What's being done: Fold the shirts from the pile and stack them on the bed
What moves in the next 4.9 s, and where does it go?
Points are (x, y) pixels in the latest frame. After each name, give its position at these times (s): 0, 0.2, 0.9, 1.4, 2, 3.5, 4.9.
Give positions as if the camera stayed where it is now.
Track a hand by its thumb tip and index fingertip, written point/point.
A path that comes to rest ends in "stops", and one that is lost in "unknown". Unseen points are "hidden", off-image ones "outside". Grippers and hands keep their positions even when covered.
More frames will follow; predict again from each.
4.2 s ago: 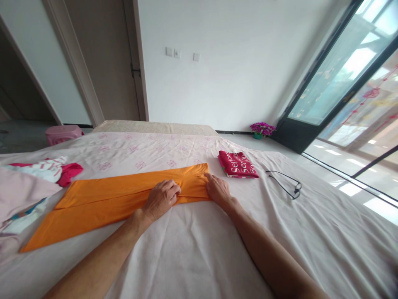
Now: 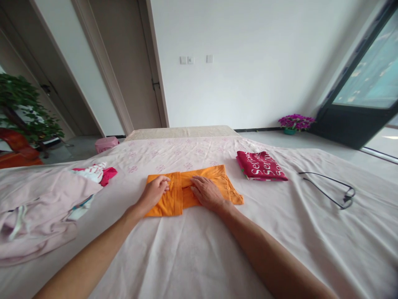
orange T-shirt: (188, 191) (188, 191) (186, 191) (186, 192) (184, 187) (202, 184) (186, 190)
left hand: (169, 182)/(171, 183) (171, 195)/(174, 187) (181, 210)/(181, 191) (151, 188)/(149, 183) (157, 180)/(158, 178) (193, 173)/(196, 169) (166, 185)/(168, 185)
right hand: (192, 187)/(189, 180) (192, 187)/(188, 183) (191, 189)/(187, 184) (191, 190)/(187, 183) (196, 182)/(194, 186) (202, 168)/(195, 169) (198, 188)/(189, 184)

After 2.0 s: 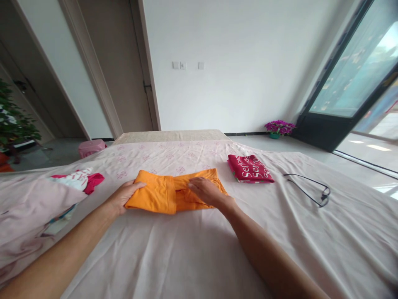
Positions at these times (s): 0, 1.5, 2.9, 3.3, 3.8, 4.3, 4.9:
orange T-shirt: (177, 192) (195, 189) (178, 194) (176, 195) (180, 192) (178, 194) (177, 194)
left hand: (149, 186)/(149, 183) (186, 178)/(188, 173) (157, 190)/(159, 190) (158, 191)/(159, 189) (159, 188)/(159, 183) (163, 186)/(164, 181) (144, 215)/(156, 210)
right hand: (188, 186)/(186, 190) (195, 172)/(188, 173) (191, 192)/(182, 189) (187, 192)/(180, 192) (167, 199)/(168, 199) unknown

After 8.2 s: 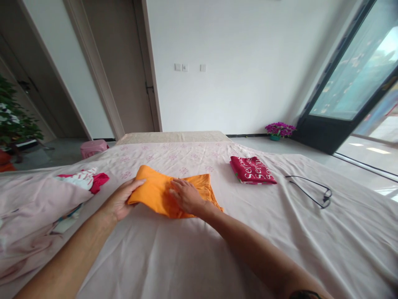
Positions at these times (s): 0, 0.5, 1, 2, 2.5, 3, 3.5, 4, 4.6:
orange T-shirt: (173, 195) (202, 195) (207, 194) (192, 197) (178, 197) (178, 196) (178, 195) (179, 191) (181, 195)
right hand: (169, 191)/(168, 184) (200, 166)/(193, 175) (214, 185)/(208, 180) (199, 191)/(199, 180) (191, 203)/(190, 195) (200, 217)/(193, 210) (204, 212)/(195, 210) (186, 218)/(183, 197) (182, 187)/(183, 177)

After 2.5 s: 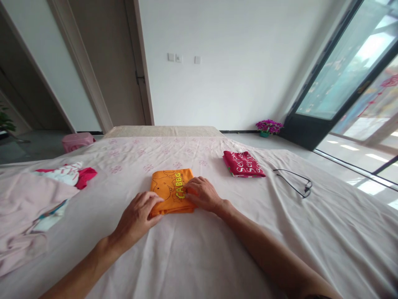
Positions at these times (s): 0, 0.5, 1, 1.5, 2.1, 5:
orange T-shirt: (172, 190) (173, 190) (172, 188) (173, 185) (175, 188) (240, 149)
left hand: (160, 212)/(163, 201) (152, 208)/(157, 206) (151, 210)/(158, 209) (174, 218)/(175, 196) (178, 194)/(174, 181) unknown
right hand: (185, 196)/(184, 189) (194, 209)/(187, 203) (197, 204)/(189, 203) (180, 211)/(178, 191) (176, 181)/(177, 171) (246, 150)/(242, 146)

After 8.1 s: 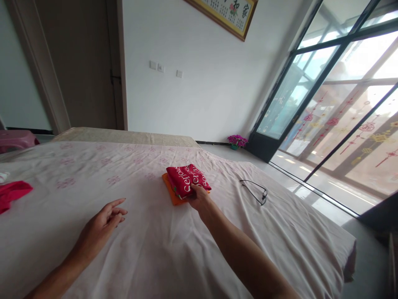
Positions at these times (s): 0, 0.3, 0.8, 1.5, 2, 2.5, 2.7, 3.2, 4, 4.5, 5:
orange T-shirt: (173, 192) (173, 192) (173, 193) (174, 190) (192, 164) (199, 178) stops
red shirt with white lettering: hidden (188, 182) (188, 181) (186, 177) (203, 152) (210, 169) (208, 172) stops
left hand: (122, 212)/(123, 201) (122, 212)/(124, 201) (122, 213)/(123, 201) (124, 214)/(127, 206) (125, 213)/(128, 208) (125, 214)/(127, 208) (125, 214)/(128, 209) (125, 214)/(128, 209) (114, 218)/(125, 208) outside outside

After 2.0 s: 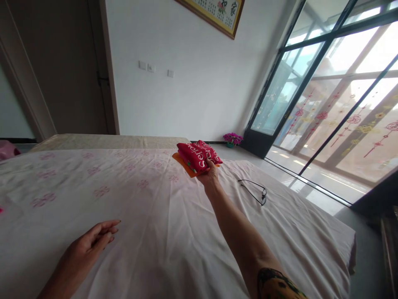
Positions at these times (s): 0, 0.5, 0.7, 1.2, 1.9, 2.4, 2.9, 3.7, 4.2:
orange T-shirt: (188, 168) (196, 182) stops
red shirt with white lettering: (198, 154) (206, 171) (205, 174) stops
left hand: (112, 231)/(117, 223) (113, 232)/(116, 223) (113, 232)/(117, 224) (113, 231)/(117, 223) (100, 238)/(113, 224) unknown
right hand: (205, 160)/(205, 157) (210, 174)/(210, 172) (211, 187)/(211, 185) (198, 163)/(197, 159) (173, 192)/(172, 180) (177, 212)/(177, 201) (180, 211)/(178, 201) stops

